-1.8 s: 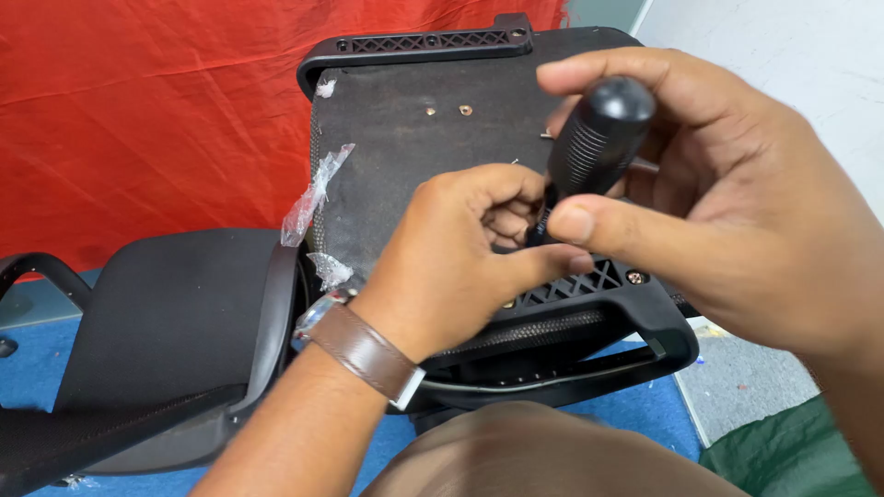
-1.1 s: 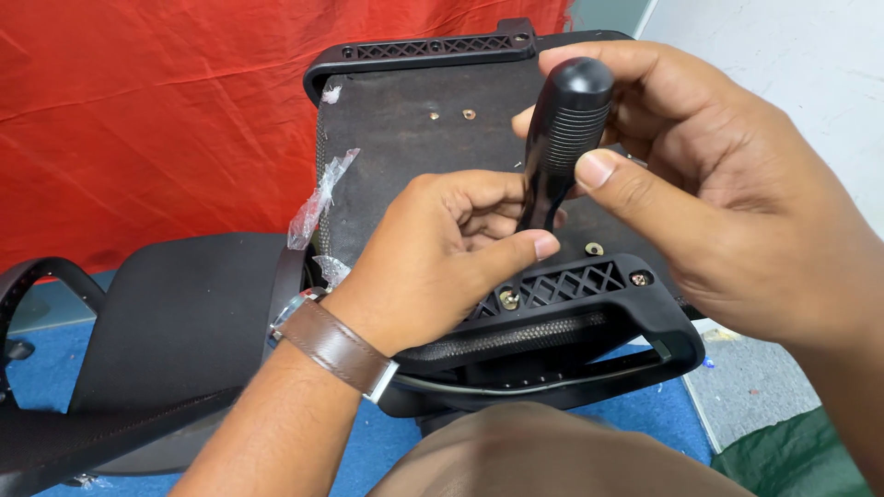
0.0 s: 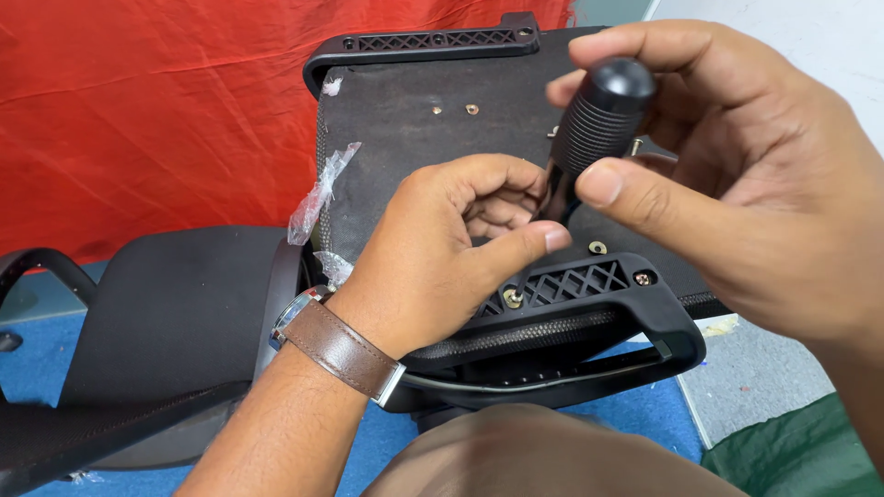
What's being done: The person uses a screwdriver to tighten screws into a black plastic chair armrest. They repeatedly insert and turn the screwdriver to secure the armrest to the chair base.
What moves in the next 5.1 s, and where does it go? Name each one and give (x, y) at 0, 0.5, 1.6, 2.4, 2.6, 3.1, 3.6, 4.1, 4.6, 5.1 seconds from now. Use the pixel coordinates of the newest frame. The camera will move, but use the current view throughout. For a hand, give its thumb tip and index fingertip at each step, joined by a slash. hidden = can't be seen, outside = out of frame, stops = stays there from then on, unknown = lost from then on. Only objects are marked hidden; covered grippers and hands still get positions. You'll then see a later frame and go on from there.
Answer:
black-handled screwdriver: (580, 155) (594, 163) (606, 167) (592, 169) (580, 162) (581, 164) (587, 164) (589, 168) (588, 161) (577, 161)
left hand: (562, 239)/(556, 198) (565, 247)/(561, 204) (564, 246)/(573, 193) (598, 265)/(573, 208) (564, 248)/(576, 202) (587, 256)/(579, 207) (586, 258)/(557, 209) (599, 267)/(569, 208) (597, 269)/(582, 188) (597, 262)/(592, 184)
right hand: (595, 181)/(589, 63) (618, 171)/(599, 55) (610, 173)/(597, 66) (581, 181)/(572, 71) (617, 162)/(606, 62) (605, 183)/(589, 74) (594, 180)/(578, 75) (589, 176)/(580, 84) (596, 170)/(575, 77) (604, 175)/(582, 69)

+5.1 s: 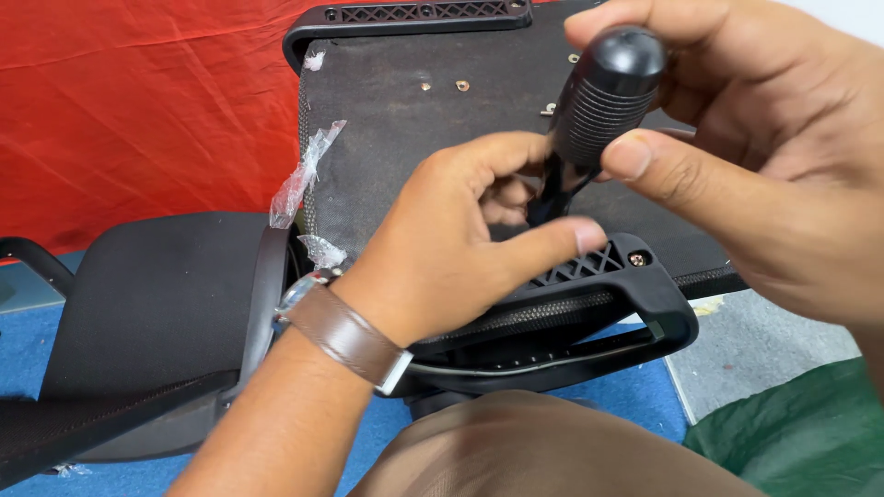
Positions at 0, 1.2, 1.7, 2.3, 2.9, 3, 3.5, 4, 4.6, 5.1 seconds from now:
black-handled screwdriver: (583, 135) (600, 136) (588, 131) (592, 130) (595, 136) (590, 137) (644, 152) (630, 152) (628, 159) (622, 165)
left hand: (603, 242)/(597, 162) (589, 243)/(560, 197) (603, 241)/(576, 189) (570, 220)/(583, 168) (539, 181)/(547, 141) (539, 185)/(562, 134) (589, 220)/(605, 160) (587, 244)/(582, 185) (614, 251)/(588, 193) (632, 252)/(586, 205)
right hand: (613, 149)/(591, 34) (599, 146)/(597, 44) (604, 145)/(599, 65) (620, 144)/(608, 55) (616, 148)/(617, 57) (621, 138)/(624, 51) (673, 126)/(669, 21) (654, 140)/(640, 54) (651, 158)/(642, 61) (650, 184)/(637, 61)

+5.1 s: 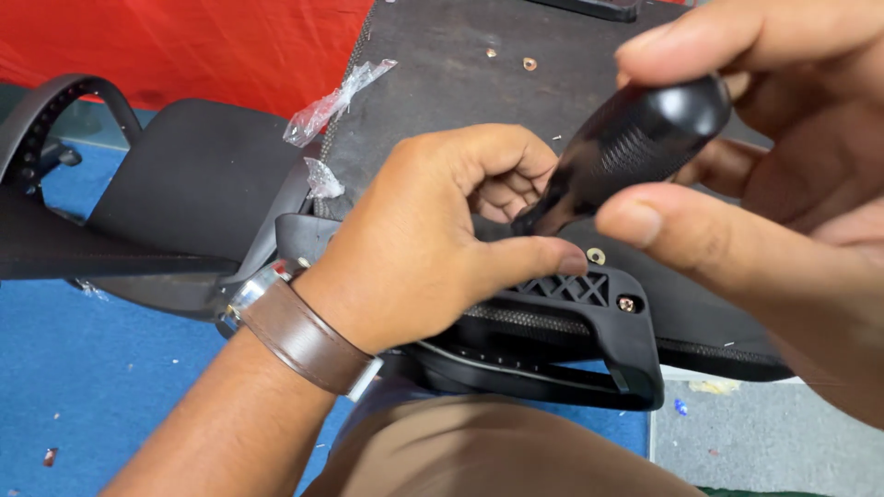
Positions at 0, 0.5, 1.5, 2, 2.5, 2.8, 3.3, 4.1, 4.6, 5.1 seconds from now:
black-handled screwdriver: (601, 166) (582, 168) (559, 148) (588, 158) (572, 153) (577, 175) (567, 172) (554, 167) (565, 158) (567, 155)
left hand: (585, 267)/(559, 202) (582, 258)/(565, 196) (577, 243)/(536, 189) (562, 249)/(549, 190) (527, 238)/(553, 189) (569, 272)/(530, 203) (560, 268)/(517, 205) (526, 259)/(518, 229) (529, 244)/(547, 189) (534, 246)/(543, 188)
right hand: (614, 193)/(644, 40) (580, 203)/(594, 74) (578, 180)/(612, 36) (594, 181)/(619, 58) (623, 173)/(630, 52) (589, 189)/(629, 49) (572, 194)/(605, 53) (578, 193)/(587, 74) (610, 176)/(624, 54) (614, 168)/(625, 38)

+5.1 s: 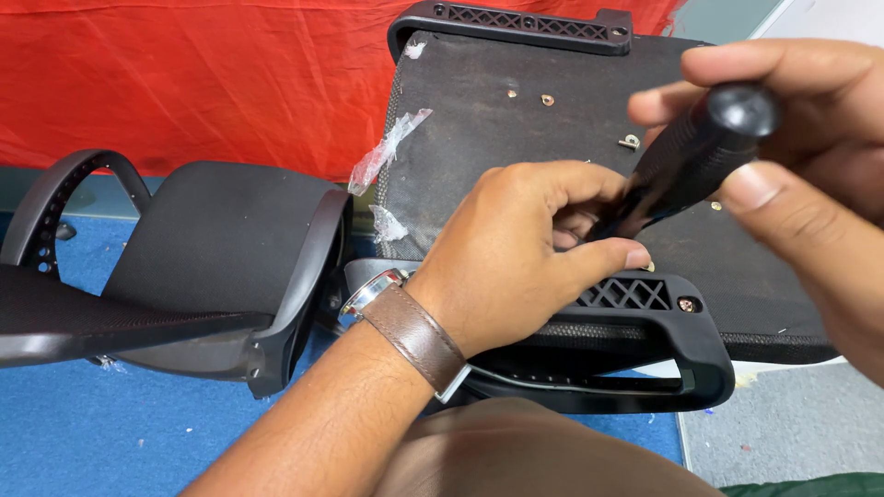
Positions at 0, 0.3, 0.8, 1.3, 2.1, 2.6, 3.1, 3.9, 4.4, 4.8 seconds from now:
black-handled screwdriver: (668, 174) (666, 179) (654, 171) (660, 155) (652, 161) (610, 138) (544, 126) (529, 115) (542, 118) (547, 122)
brass screw with washer: hidden hidden hidden hidden (553, 295) (547, 295) (543, 295) (541, 286) stops
left hand: (653, 258)/(642, 205) (656, 275)/(604, 223) (662, 267)/(602, 217) (638, 259)/(618, 223) (628, 251)/(654, 210) (605, 223)/(606, 180) (566, 206)/(557, 176) (561, 191)/(551, 158) (570, 197)/(562, 163) (572, 201)/(564, 166)
right hand: (719, 181)/(709, 71) (685, 196)/(707, 80) (643, 208)/(663, 108) (657, 171)/(669, 73) (698, 155)/(683, 55) (544, 301)/(569, 285) (536, 298)/(544, 293) (544, 298)/(556, 291) (542, 296)/(555, 284) (540, 296)/(560, 293)

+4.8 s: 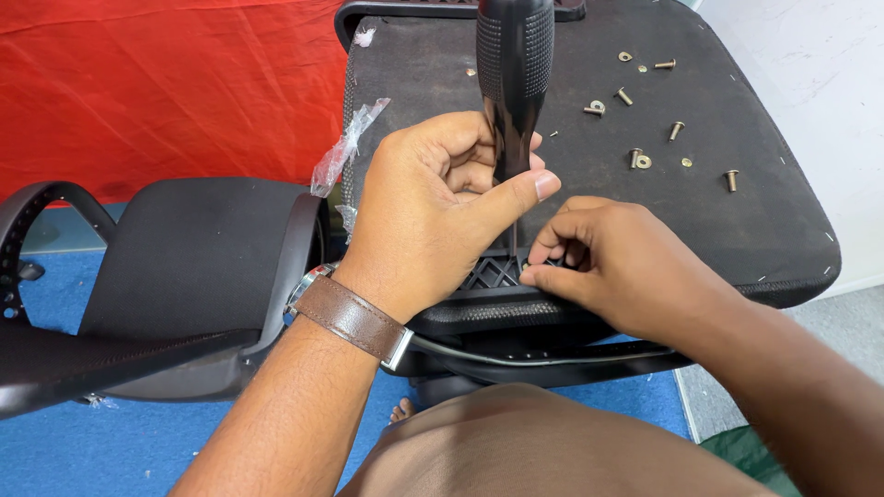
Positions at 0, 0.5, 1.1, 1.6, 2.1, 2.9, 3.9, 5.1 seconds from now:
black-handled screwdriver: (514, 104) (529, 105) (592, 113) (605, 115) (616, 119) (641, 131) (637, 130) (667, 128)
brass screw with washer: (526, 268) (535, 271) (535, 271) (535, 274) (537, 271) (542, 274) (546, 275) (556, 277)
left hand: (548, 182)/(536, 148) (560, 185)/(552, 153) (608, 202)/(606, 168) (611, 205)/(615, 159) (614, 210)/(619, 154) (621, 223)/(627, 162) (586, 250)/(573, 239) (604, 192)/(625, 141)
right hand: (528, 281)/(548, 276) (551, 266)/(540, 222) (570, 253)/(548, 234) (569, 244)/(558, 242) (572, 241)/(556, 239) (581, 281)/(563, 193) (607, 185)/(621, 117) (672, 142)/(676, 36)

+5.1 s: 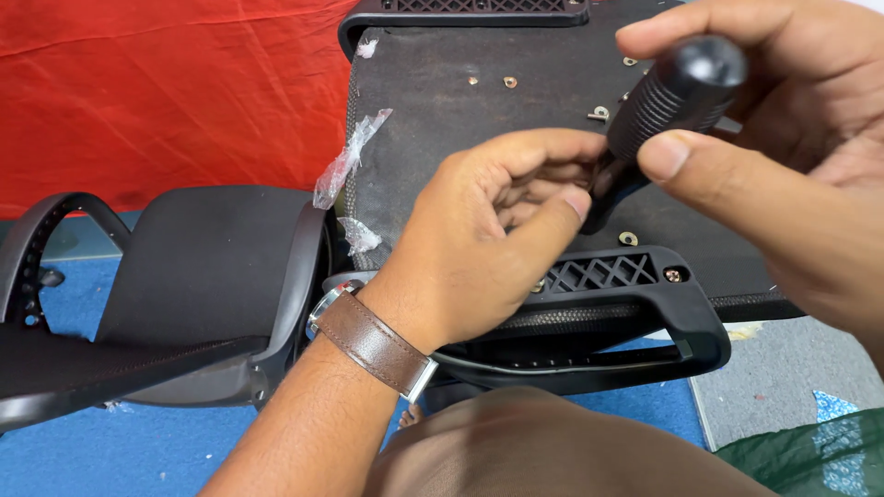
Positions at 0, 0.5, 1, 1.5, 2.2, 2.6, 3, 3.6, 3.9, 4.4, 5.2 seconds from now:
black-handled screwdriver: (639, 138) (647, 148) (643, 149) (635, 157) (636, 169) (634, 168) (619, 160) (642, 162) (634, 164) (648, 165) (652, 172)
left hand: (581, 201)/(603, 150) (586, 224)/(614, 165) (594, 228)/(614, 171) (599, 234)/(620, 179) (599, 244)/(620, 197) (583, 239)/(609, 189) (588, 235)/(604, 179) (606, 243)/(609, 192) (618, 244)/(608, 195) (605, 251)/(605, 204) (616, 254)/(611, 198)
right hand: (643, 152)/(643, 49) (683, 123)/(701, 35) (704, 112)/(691, 45) (681, 131)/(706, 80) (685, 134)/(685, 65) (703, 141)/(695, 55) (701, 137)/(680, 50) (653, 149)/(667, 47) (678, 152)/(691, 56) (660, 159)/(684, 57) (679, 163)/(693, 71)

